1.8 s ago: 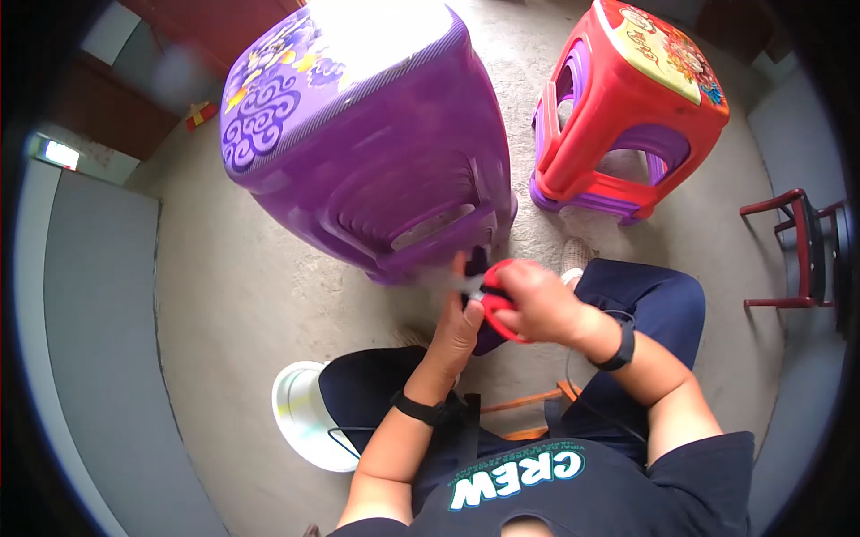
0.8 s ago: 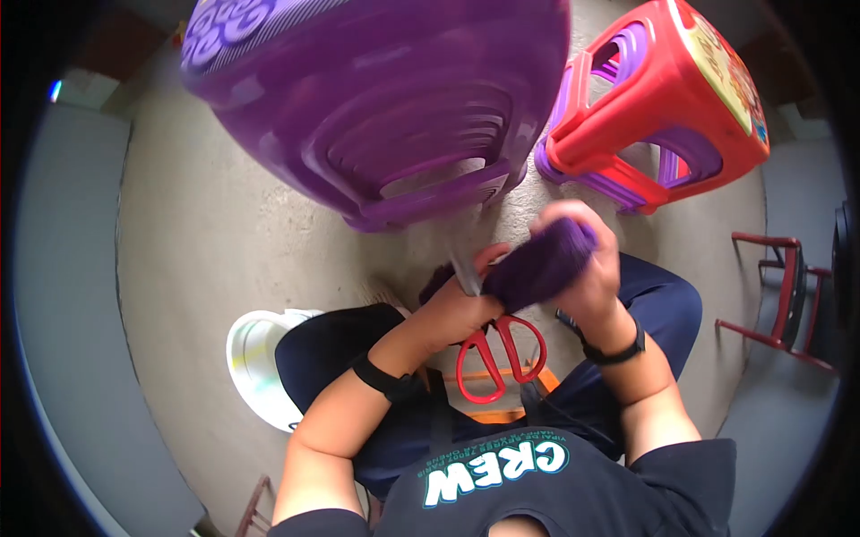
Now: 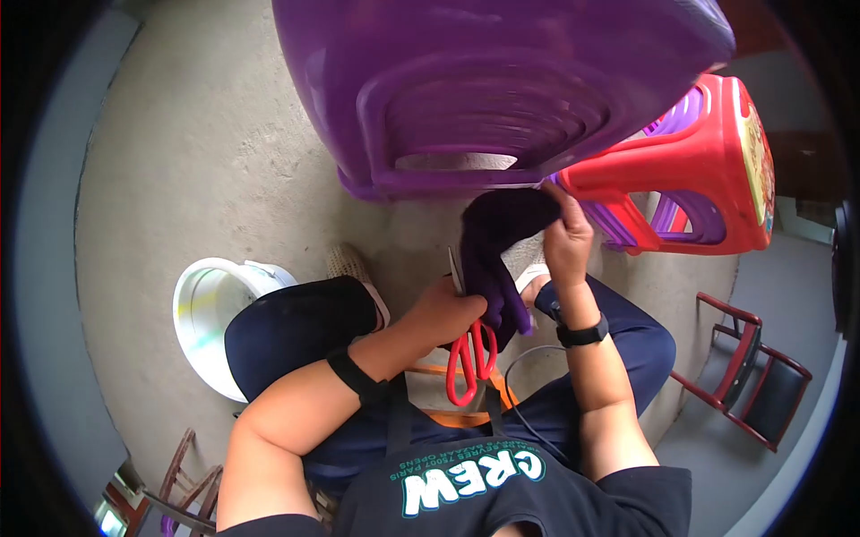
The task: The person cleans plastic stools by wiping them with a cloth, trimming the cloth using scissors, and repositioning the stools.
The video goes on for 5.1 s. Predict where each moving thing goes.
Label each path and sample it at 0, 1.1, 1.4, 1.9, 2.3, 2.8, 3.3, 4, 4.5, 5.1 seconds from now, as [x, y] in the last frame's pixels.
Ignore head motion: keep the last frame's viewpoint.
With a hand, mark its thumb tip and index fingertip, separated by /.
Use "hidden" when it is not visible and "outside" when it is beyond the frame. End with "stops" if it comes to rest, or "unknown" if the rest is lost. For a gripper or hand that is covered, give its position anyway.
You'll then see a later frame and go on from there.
red-handled scissors: [469, 328] [430, 379] [432, 374] [447, 385] [440, 388] [438, 395] [440, 390] [433, 389] [431, 392] [451, 392]
purple cloth: [494, 248] [429, 248] [430, 250] [441, 256] [441, 256] [456, 257] [450, 261] [439, 262] [404, 267] [463, 266]
left hand: [481, 305]/[487, 312] [465, 338]/[456, 338] [462, 330]/[454, 329] [480, 344]/[469, 338] [478, 347]/[471, 346] [476, 356]/[468, 351] [474, 358]/[470, 349] [465, 357]/[456, 349] [463, 356]/[455, 349] [488, 359]/[480, 352]
right hand: [554, 211]/[547, 187] [476, 179]/[465, 165] [468, 178]/[462, 171] [458, 184]/[457, 180] [471, 182]/[468, 179] [521, 182]/[519, 178] [496, 186]/[481, 177] [490, 182]/[477, 175] [412, 186]/[401, 179] [523, 186]/[514, 179]

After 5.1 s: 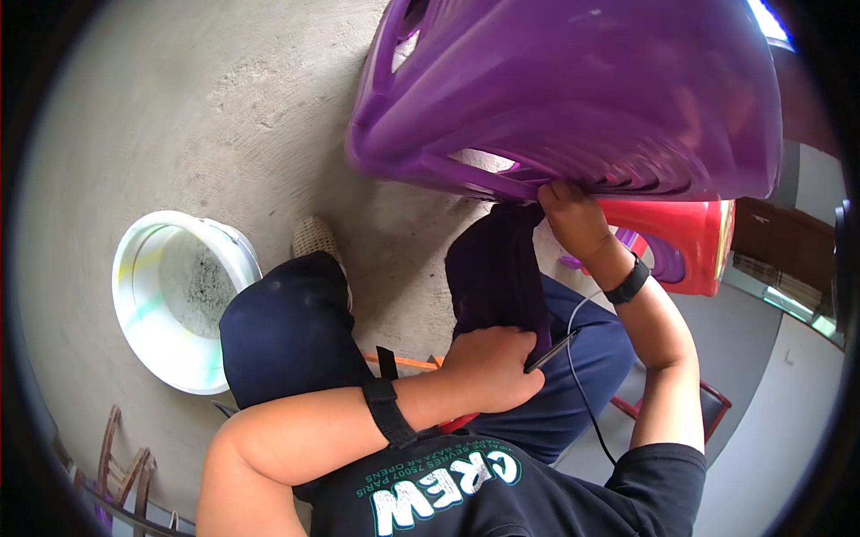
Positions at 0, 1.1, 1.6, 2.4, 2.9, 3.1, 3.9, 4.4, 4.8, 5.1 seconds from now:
red-handled scissors: [490, 400] [518, 337] [500, 332] [501, 357] [479, 343] [484, 342] [491, 357] [491, 365] stops
purple cloth: [497, 275] [541, 281] [529, 275] [527, 251] [478, 254] [489, 247] [495, 264] [493, 261] [495, 263] [505, 270]
left hand: [534, 370]/[516, 362] [560, 298]/[543, 283] [536, 287]/[525, 274] [543, 321]/[522, 316] [507, 306]/[494, 294] [516, 304]/[502, 298] [532, 312]/[511, 308] [533, 319]/[512, 313] [535, 320]/[515, 312] [541, 325]/[521, 318]
right hand: [553, 208]/[548, 199] [544, 295]/[541, 269] [508, 292]/[502, 281] [565, 225]/[575, 202] [499, 214]/[502, 196] [528, 212]/[536, 194] [498, 198]/[501, 192] [524, 198]/[526, 197] [512, 200]/[509, 194] [533, 206]/[534, 198]

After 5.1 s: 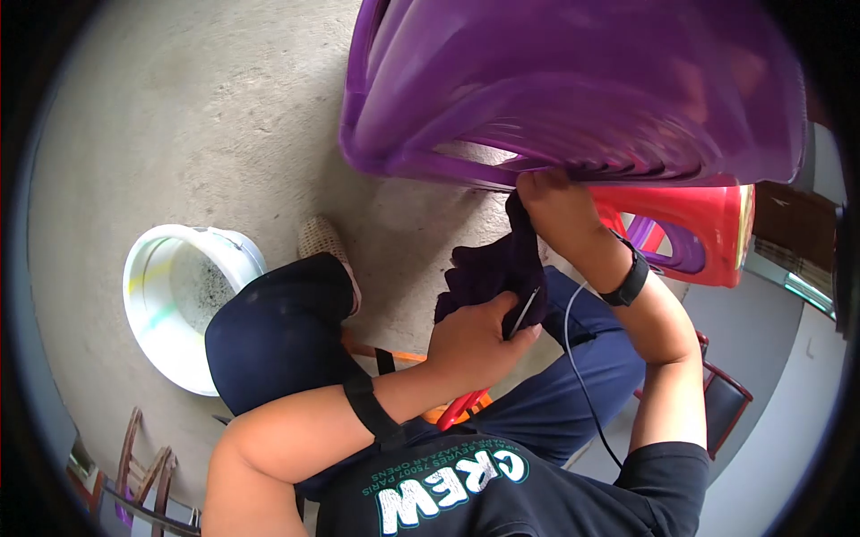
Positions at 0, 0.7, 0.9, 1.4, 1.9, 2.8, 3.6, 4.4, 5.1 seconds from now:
red-handled scissors: [486, 377] [527, 357] [532, 355] [538, 343] [539, 336] [554, 323] [584, 367] [582, 376] [574, 347]
purple cloth: [500, 268] [552, 269] [556, 269] [548, 261] [548, 262] [549, 250] [641, 267] [640, 328] [634, 300]
left hand: [536, 329]/[517, 320] [565, 324]/[548, 318] [567, 326]/[548, 322] [570, 307]/[553, 301] [567, 303]/[552, 300] [570, 294]/[563, 276] [592, 341]/[583, 288] [590, 356]/[591, 320] [593, 311]/[588, 263]
right hand: [531, 196]/[532, 188] [583, 207]/[586, 205] [564, 205]/[562, 198] [566, 185]/[570, 192] [559, 187]/[570, 190] [558, 196]/[549, 187] [696, 233]/[723, 225] [688, 224]/[721, 209] [689, 206]/[717, 199]

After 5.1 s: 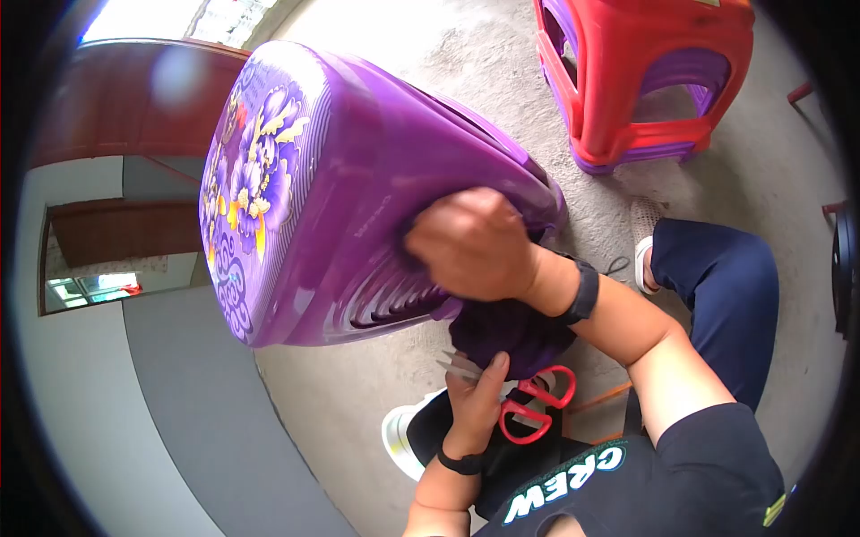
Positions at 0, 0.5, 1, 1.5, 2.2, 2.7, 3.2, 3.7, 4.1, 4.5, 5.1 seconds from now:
red-handled scissors: [505, 388] [517, 398] [519, 378] [558, 342] [549, 337] [552, 339] [534, 352] [525, 366] [521, 362] [517, 354] [518, 321]
purple cloth: [508, 332] [512, 349] [525, 313] [589, 228] [579, 251] [578, 259] [553, 276] [543, 304] [534, 261] [530, 246] [526, 241]
left hand: [502, 356]/[487, 322] [523, 370]/[517, 341] [507, 344]/[492, 320] [555, 306]/[550, 291] [544, 310]/[540, 292] [550, 308]/[545, 289] [530, 324]/[522, 304] [534, 337]/[528, 323] [522, 338]/[514, 321] [516, 330]/[510, 317] [510, 290]/[507, 282]
right hand: [439, 249]/[417, 236] [429, 300]/[391, 280] [458, 228]/[445, 196] [531, 196]/[529, 161] [537, 180]/[533, 157] [542, 194]/[546, 171] [495, 230]/[495, 194] [529, 243]/[531, 241] [465, 215]/[462, 189] [455, 182]/[449, 152] [429, 194]/[432, 163]

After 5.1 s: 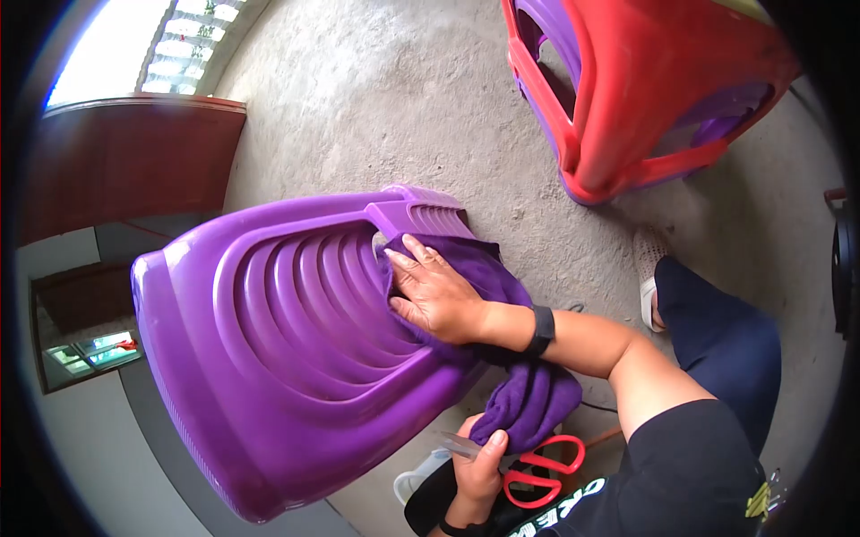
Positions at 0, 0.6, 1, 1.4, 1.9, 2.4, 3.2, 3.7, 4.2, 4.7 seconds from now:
red-handled scissors: [509, 462] [507, 448] [511, 440] [514, 445] [532, 507] [530, 536] [531, 525] [515, 527] [521, 520] [518, 519]
purple cloth: [517, 362] [498, 317] [500, 315] [504, 333] [537, 426] [533, 469] [549, 459] [545, 436] [544, 448] [548, 437]
left hand: [500, 433]/[497, 411] [498, 424]/[494, 405] [504, 413]/[499, 396] [509, 418]/[504, 401] [551, 487]/[558, 467] [556, 521]/[562, 502] [553, 506]/[556, 478] [531, 507]/[532, 485] [538, 499]/[539, 476] [536, 497]/[539, 478]
right hand: [393, 306]/[392, 258] [408, 200]/[401, 193] [410, 200]/[409, 200] [374, 234]/[362, 210] [468, 345]/[461, 306] [447, 395]/[439, 368] [471, 384]/[468, 366] [527, 327]/[527, 324] [479, 359]/[479, 333] [499, 352]/[506, 349]

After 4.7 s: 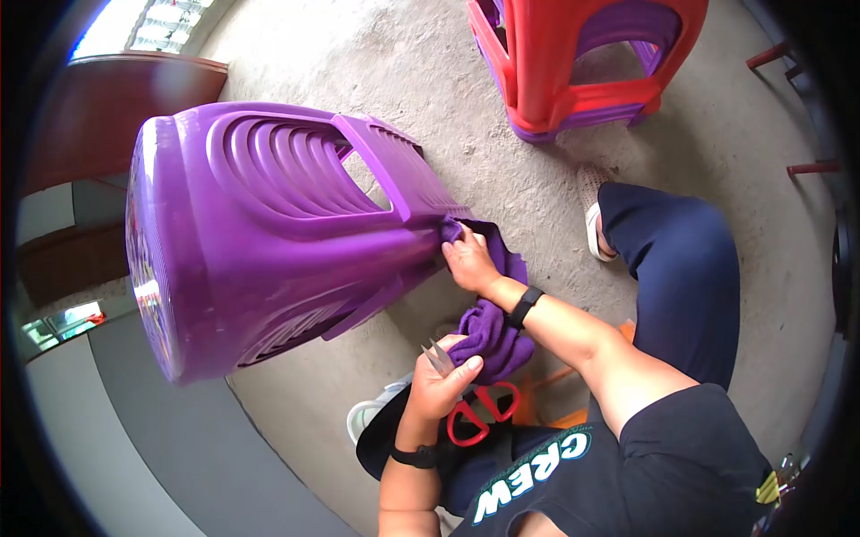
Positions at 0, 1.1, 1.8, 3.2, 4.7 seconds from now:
red-handled scissors: [464, 392] [435, 398] [442, 400] [489, 304] [472, 442]
purple cloth: [492, 320] [431, 357] [429, 360] [445, 307] [432, 326]
left hand: [480, 361]/[482, 340] [420, 368]/[427, 350] [405, 378]/[419, 349] [429, 317]/[423, 303] [442, 328]/[425, 306]
right hand: [443, 247]/[451, 250] [432, 322]/[436, 315] [451, 432]/[459, 395] [481, 317]/[494, 310] [459, 462]/[462, 451]

